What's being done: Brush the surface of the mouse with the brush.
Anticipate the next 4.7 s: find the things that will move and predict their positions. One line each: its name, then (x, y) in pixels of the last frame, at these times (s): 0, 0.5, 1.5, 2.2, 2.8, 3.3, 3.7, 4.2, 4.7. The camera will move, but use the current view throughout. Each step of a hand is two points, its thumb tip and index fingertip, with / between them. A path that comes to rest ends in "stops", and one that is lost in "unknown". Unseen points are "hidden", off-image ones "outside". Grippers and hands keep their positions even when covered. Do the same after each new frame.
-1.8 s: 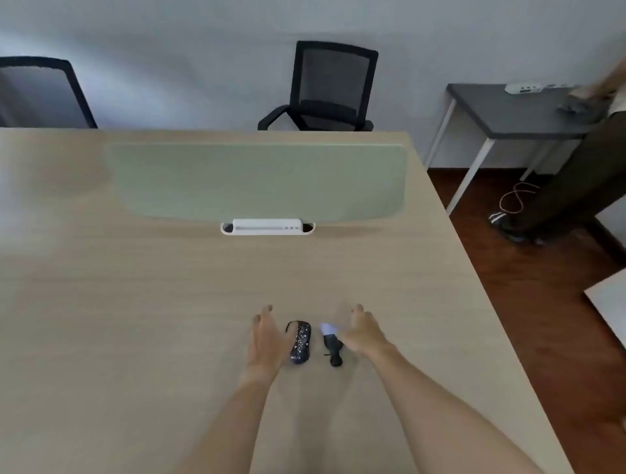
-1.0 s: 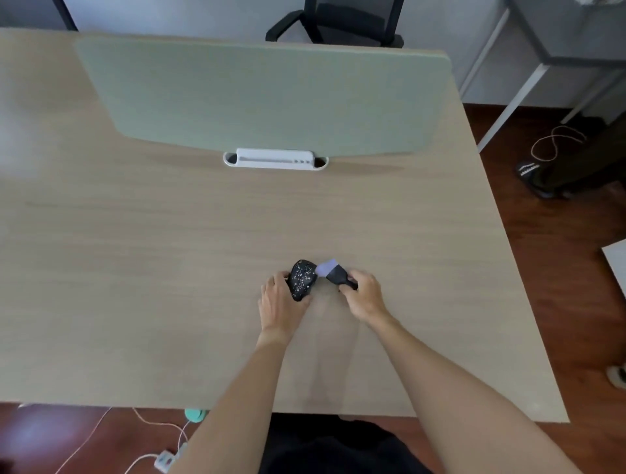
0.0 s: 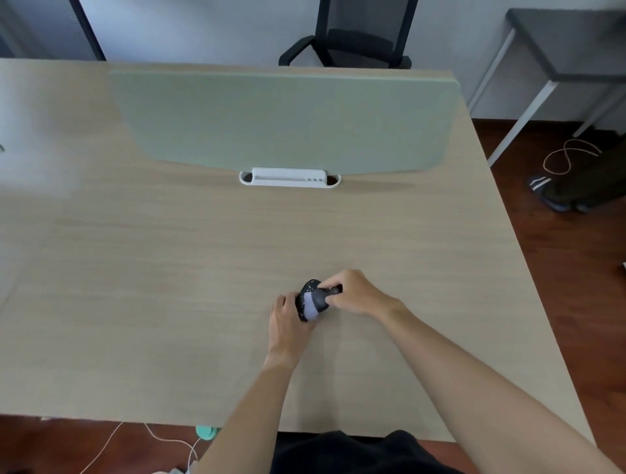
black computer mouse: (308, 300) (307, 300) (309, 296) (314, 288) (310, 287) stops
black-handled brush with lavender bristles: (321, 297) (314, 294) (333, 277) (320, 265) (319, 276) (321, 263) (317, 264) (315, 267) (329, 273)
left hand: (317, 315)/(301, 308) (317, 318)/(300, 307) (321, 320)/(301, 304) (331, 294)/(300, 291) (330, 303)/(298, 294) stops
right hand: (336, 299)/(318, 298) (333, 292)/(331, 294) (348, 273)/(340, 272) (333, 261)/(327, 261) (330, 272)/(329, 271) (326, 262)/(330, 263) (316, 263)/(330, 265) (321, 267)/(324, 272) (344, 270)/(334, 270)

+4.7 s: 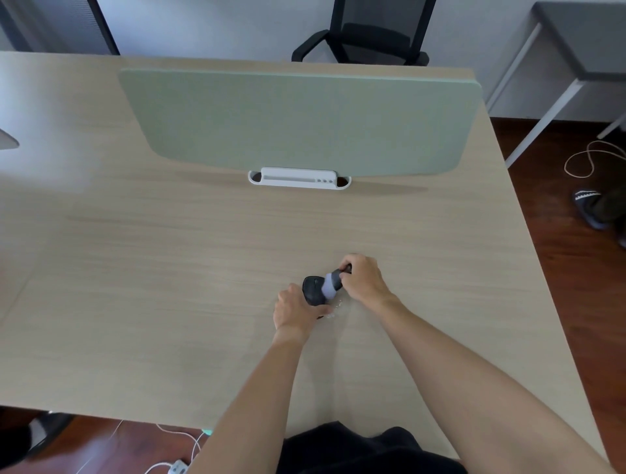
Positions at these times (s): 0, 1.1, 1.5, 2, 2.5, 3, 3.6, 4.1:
black-handled brush with lavender bristles: (336, 280) (336, 282) (341, 284) (328, 292) (340, 288) (333, 284) (325, 275) (318, 272)
left hand: (334, 311)/(304, 302) (319, 308)/(326, 294) (299, 301)/(319, 269) (306, 292)/(320, 282) (291, 294)/(307, 275) (298, 315)/(299, 285) (303, 315)/(296, 287) (304, 316)/(295, 288)
right hand: (351, 277)/(341, 276) (349, 275)/(345, 276) (356, 282)/(352, 281) (341, 289)/(341, 291) (344, 286)/(342, 288) (341, 285)/(342, 284) (331, 277)/(334, 277) (323, 275)/(327, 274)

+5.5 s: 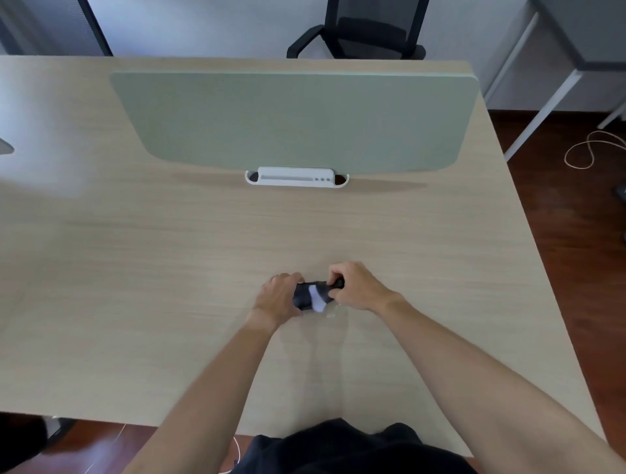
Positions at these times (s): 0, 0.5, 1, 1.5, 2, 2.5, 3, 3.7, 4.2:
black-handled brush with lavender bristles: (326, 292) (335, 283) (330, 283) (320, 294) (316, 291) (311, 300) (319, 299) (314, 286) (304, 284)
left hand: (301, 312)/(299, 285) (301, 318)/(297, 285) (310, 318)/(289, 296) (308, 320)/(290, 298) (307, 322)/(290, 294) (290, 314)/(297, 291) (289, 321)/(297, 286) (292, 306)/(303, 282) (317, 315)/(281, 277)
right hand: (337, 292)/(335, 290) (348, 286)/(344, 283) (342, 287)/(341, 284) (334, 296)/(334, 292) (325, 290)/(329, 289) (317, 294)/(319, 294) (331, 297)/(326, 295) (322, 279)/(324, 282) (310, 281)/(314, 281)

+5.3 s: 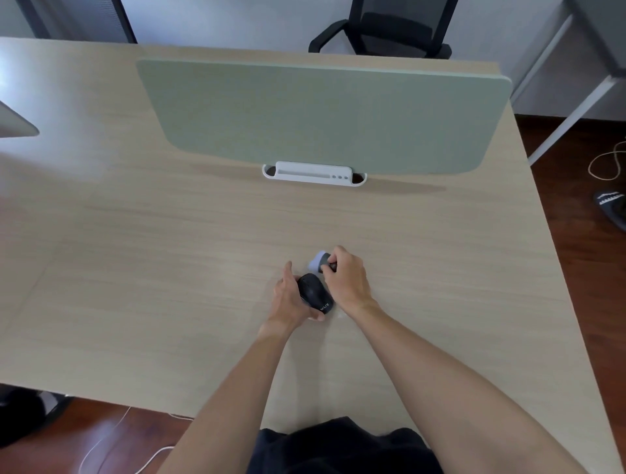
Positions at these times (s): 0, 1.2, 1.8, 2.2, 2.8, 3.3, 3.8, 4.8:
black-handled brush with lavender bristles: (326, 263) (330, 271) (320, 276) (336, 279) (331, 282) (331, 299) (329, 305) (319, 302)
left hand: (326, 320)/(287, 264) (324, 322)/(295, 267) (322, 319)/(310, 272) (325, 314)/(315, 276) (300, 290)/(311, 270) (300, 296)/(305, 279) (302, 295)/(300, 281) (296, 291)/(297, 287)
right hand: (329, 265)/(332, 268) (341, 268)/(343, 268) (326, 278)/(331, 278) (345, 277)/(344, 274) (340, 286)/(343, 284) (341, 300)/(342, 296) (340, 314)/(345, 316) (326, 306)/(332, 306)

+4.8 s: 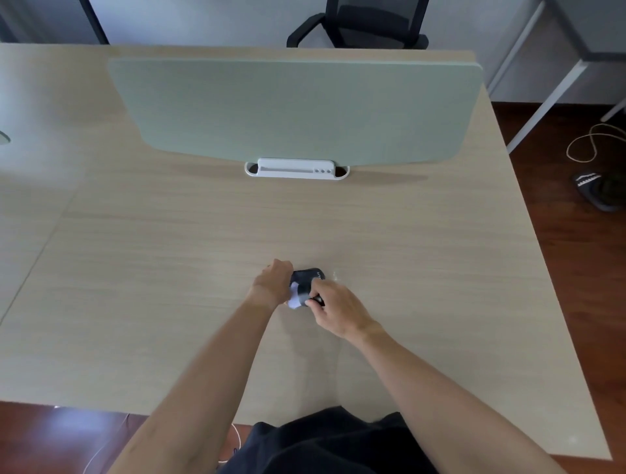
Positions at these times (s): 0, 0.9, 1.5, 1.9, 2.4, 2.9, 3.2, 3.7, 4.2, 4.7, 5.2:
black-handled brush with lavender bristles: (306, 295) (320, 274) (320, 273) (347, 268) (336, 286) (332, 276) (317, 263) (308, 263) (307, 265) (316, 282) (313, 281)
left hand: (283, 286)/(284, 282) (323, 294)/(294, 266) (321, 282)/(298, 272) (321, 290)/(305, 265) (317, 295)/(300, 274) (315, 299)/(298, 280) (311, 299)/(300, 285) (313, 298)/(308, 288) (313, 303)/(311, 283) (316, 303)/(300, 287) (316, 299)/(299, 286)
right hand: (313, 298)/(319, 299) (329, 275)/(334, 278) (326, 274)/(331, 277) (355, 269)/(358, 273) (345, 286)/(350, 290) (341, 276)/(345, 279) (323, 260)/(328, 264) (311, 266)/(318, 266) (308, 266)/(315, 267) (318, 281)/(323, 278) (319, 281)/(321, 277)

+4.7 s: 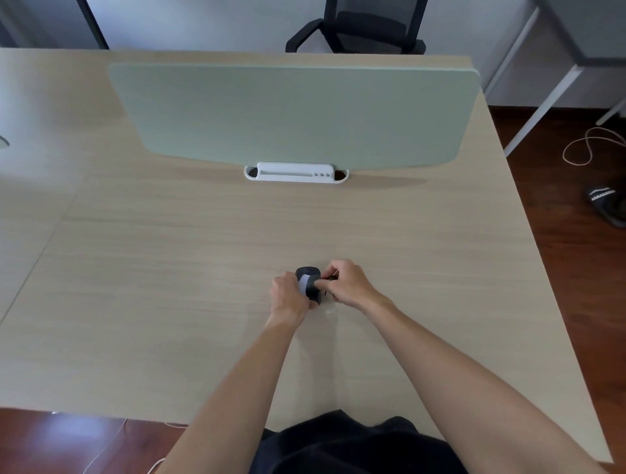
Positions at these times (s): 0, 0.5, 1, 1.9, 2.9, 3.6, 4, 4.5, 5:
black-handled brush with lavender bristles: (316, 285) (314, 284) (313, 278) (308, 260) (328, 282) (330, 284) (330, 264) (320, 260) (313, 266)
left hand: (316, 306)/(300, 291) (316, 302)/(299, 289) (313, 307)/(302, 292) (309, 308)/(301, 290) (315, 311)/(306, 269) (302, 309)/(302, 280) (316, 305)/(304, 282) (313, 305)/(299, 288) (315, 305)/(296, 276)
right hand: (319, 285)/(323, 281) (319, 284)/(322, 280) (319, 276)/(321, 275) (316, 256)/(322, 259) (336, 281)/(341, 283) (340, 288)/(343, 289) (337, 265)/(340, 265) (331, 267)/(331, 264) (321, 263)/(324, 268)

